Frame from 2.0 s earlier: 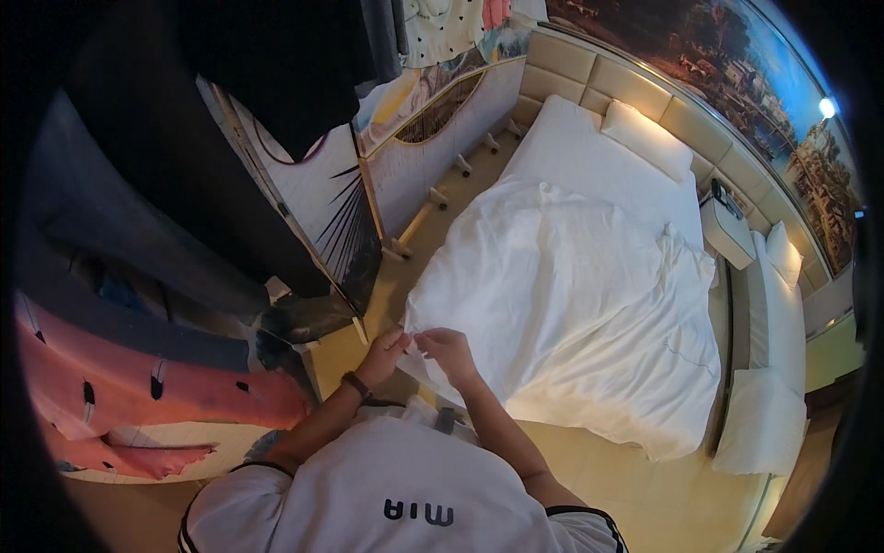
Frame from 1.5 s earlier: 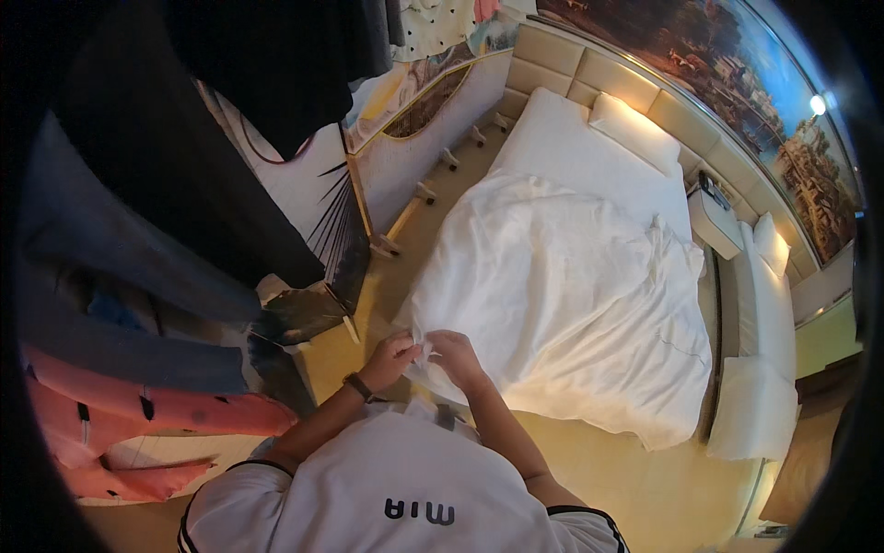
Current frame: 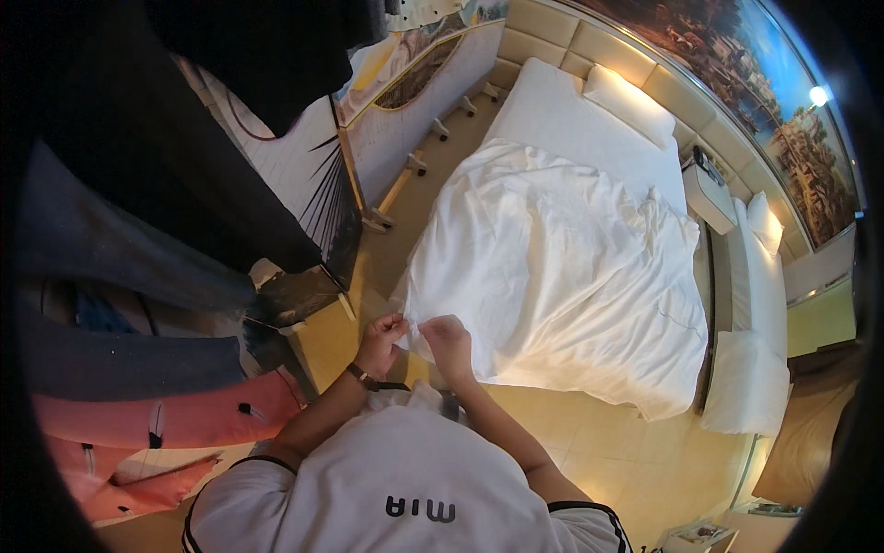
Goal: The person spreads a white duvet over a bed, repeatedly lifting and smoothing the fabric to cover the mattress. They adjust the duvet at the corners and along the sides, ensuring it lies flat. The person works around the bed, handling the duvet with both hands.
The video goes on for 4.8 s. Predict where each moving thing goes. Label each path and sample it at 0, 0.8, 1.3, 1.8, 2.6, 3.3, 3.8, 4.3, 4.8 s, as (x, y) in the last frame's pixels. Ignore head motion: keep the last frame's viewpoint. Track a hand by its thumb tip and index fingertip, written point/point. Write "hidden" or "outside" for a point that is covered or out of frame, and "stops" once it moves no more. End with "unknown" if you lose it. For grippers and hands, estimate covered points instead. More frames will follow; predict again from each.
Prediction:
white duvet: (559, 274) (560, 271) (563, 278) (569, 282) (563, 280) (578, 298) (582, 293) (606, 297) (598, 295)
left hand: (406, 324)/(408, 322) (382, 327)/(386, 327) (373, 326)/(375, 330) (366, 303)/(370, 303) (349, 310)/(350, 310) (327, 293)/(331, 291) (335, 320)/(353, 326) (493, 345)/(502, 353) (496, 371)/(501, 375)
right hand: (424, 325)/(430, 327) (389, 332)/(394, 329) (473, 352)/(472, 352) (513, 349)/(504, 344) (506, 370)/(503, 372) (502, 374)/(499, 371) (506, 370)/(503, 372) (513, 359)/(509, 360) (570, 374)/(569, 376)

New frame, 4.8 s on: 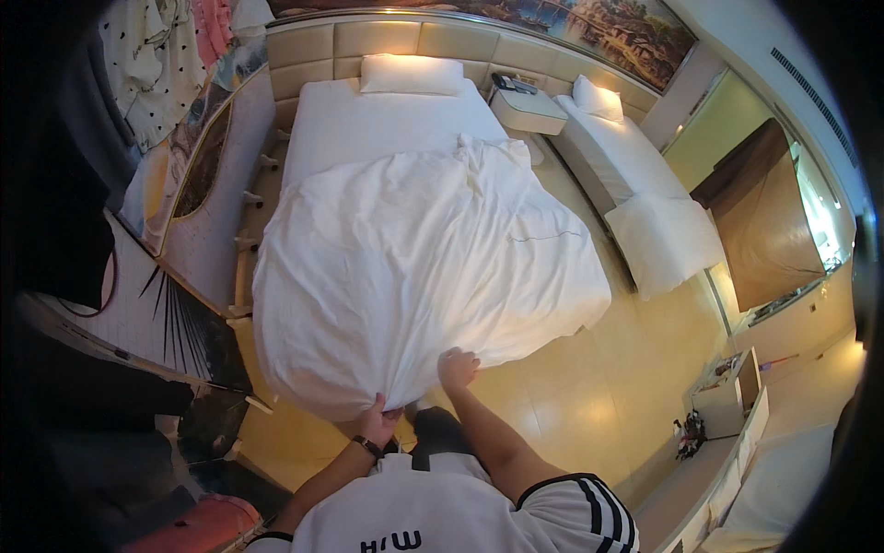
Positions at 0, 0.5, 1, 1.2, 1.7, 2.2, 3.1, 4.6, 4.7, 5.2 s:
white duvet: (428, 270) (437, 252) (452, 248) (448, 253) (449, 255) (445, 248) (469, 253) (465, 289) (471, 283) (469, 281)
left hand: (378, 393)/(388, 392) (361, 414)/(366, 408) (359, 417)/(363, 418) (363, 418)/(368, 418) (357, 422)/(364, 425) (365, 411)/(372, 411) (377, 406)/(379, 405) (370, 406)/(367, 401) (360, 416)/(360, 410) (342, 424)/(345, 417)
right hand: (451, 353)/(453, 355) (441, 283)/(443, 290) (490, 257)/(490, 261) (496, 270)/(497, 275) (441, 242)/(442, 244) (482, 227)/(472, 232) (600, 260)/(591, 261) (502, 380)/(497, 380) (494, 376)/(487, 375) (513, 374)/(508, 371)

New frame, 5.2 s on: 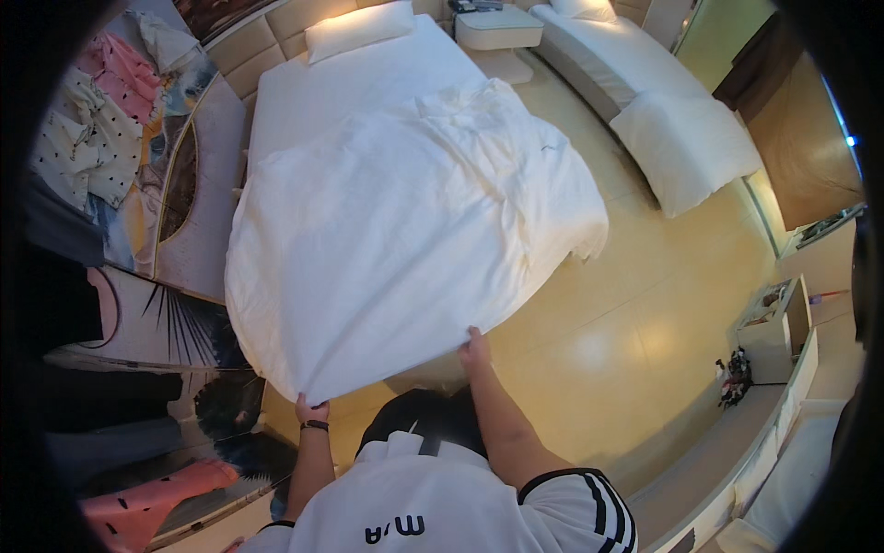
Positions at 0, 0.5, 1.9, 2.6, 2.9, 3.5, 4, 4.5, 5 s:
white duvet: (407, 228) (422, 224) (427, 208) (445, 207) (455, 200) (435, 208) (440, 213) (453, 212) (487, 194)
left hand: (301, 389)/(307, 382) (362, 349)/(375, 345) (423, 349)/(434, 345) (410, 348)/(421, 344) (418, 338)/(426, 333) (402, 336)/(412, 331) (400, 337)/(411, 330) (392, 346)/(402, 339) (529, 283)/(555, 292)
right hand: (473, 326)/(470, 323) (471, 310)/(466, 312) (513, 208)/(520, 211) (601, 247)/(590, 247) (627, 199)/(613, 200) (551, 262)/(543, 271) (548, 288)/(539, 297) (564, 280)/(566, 284) (582, 267)/(578, 266)

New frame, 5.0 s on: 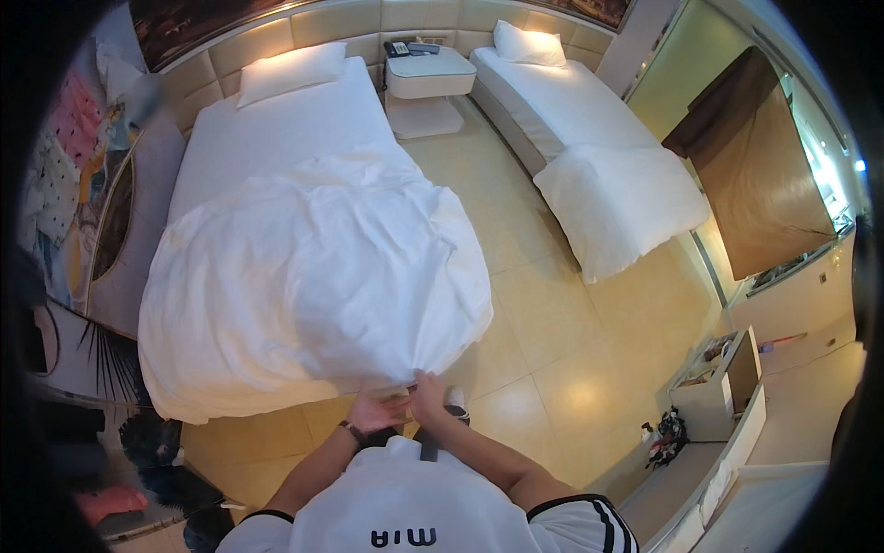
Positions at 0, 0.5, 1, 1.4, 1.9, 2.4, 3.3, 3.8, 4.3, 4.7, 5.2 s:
white duvet: (318, 290) (349, 273) (365, 260) (372, 261) (387, 267) (379, 269) (371, 259) (397, 238) (455, 241) (411, 255) (440, 240)
left hand: (365, 379)/(396, 388) (381, 375)/(385, 371) (384, 375)/(391, 371) (369, 391)/(375, 388) (369, 378)/(377, 377) (366, 379)/(372, 377) (453, 335)/(468, 344) (500, 296)/(502, 296) (474, 331)/(477, 324) (507, 321)/(509, 316) (576, 265)/(575, 264)
right hand: (420, 368)/(417, 367) (439, 347)/(445, 345) (500, 264)/(490, 258) (510, 316)/(494, 314) (495, 325)/(490, 327) (455, 345)/(443, 344) (535, 308)/(524, 305) (530, 298)/(518, 300) (592, 283)/(587, 281) (609, 272)/(603, 273) (595, 258)/(587, 259)

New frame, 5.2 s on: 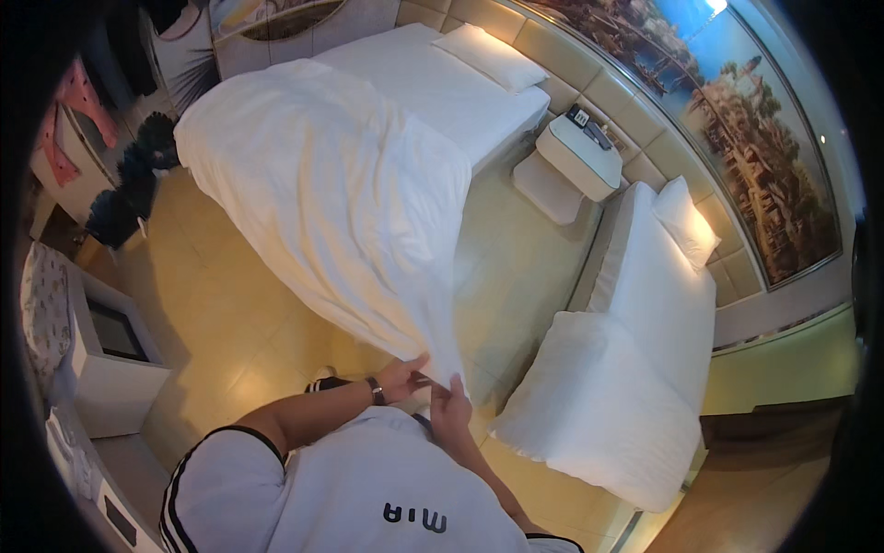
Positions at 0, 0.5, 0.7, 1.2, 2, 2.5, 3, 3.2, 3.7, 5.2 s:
white duvet: (338, 194) (395, 223) (391, 214) (366, 213) (393, 202) (409, 206) (413, 215) (405, 225) (406, 212) (389, 201)
left hand: (425, 358)/(431, 359) (379, 368)/(388, 358) (371, 370)/(383, 360) (370, 378)/(377, 373) (459, 382)/(446, 380) (445, 401)/(438, 390) (412, 412)/(418, 409) (411, 413)/(418, 411) (404, 395)/(409, 385) (419, 397)/(431, 387)
right hand: (456, 380)/(450, 374) (449, 357)/(424, 358) (428, 333)/(405, 337) (498, 332)/(495, 332) (475, 322)/(463, 327) (459, 308)/(444, 305) (497, 289)/(482, 288) (517, 284)/(503, 282) (464, 278)/(445, 279) (487, 322)/(478, 311)

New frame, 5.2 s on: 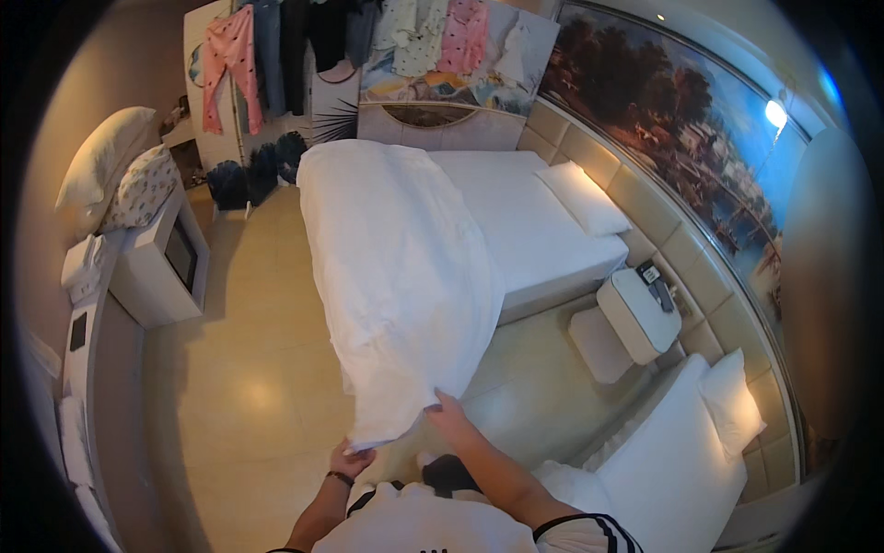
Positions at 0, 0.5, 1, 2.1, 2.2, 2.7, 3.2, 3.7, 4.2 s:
white duvet: (401, 270) (429, 256) (446, 260) (455, 260) (466, 253) (496, 250) (503, 267) (483, 271) (482, 273)
left hand: (345, 437)/(361, 439) (401, 381)/(413, 377) (397, 394)/(403, 389) (457, 377)/(477, 381) (486, 358)/(506, 363) (508, 346)/(509, 345) (495, 378)/(498, 375) (494, 384)/(497, 381) (503, 373)/(508, 369)
right hand: (428, 403)/(429, 393) (430, 390)/(427, 383) (474, 357)/(462, 353) (531, 347)/(523, 346) (530, 348)/(522, 348) (538, 341)/(525, 341) (591, 326)/(583, 328) (584, 343)/(577, 345) (583, 347)/(583, 348)

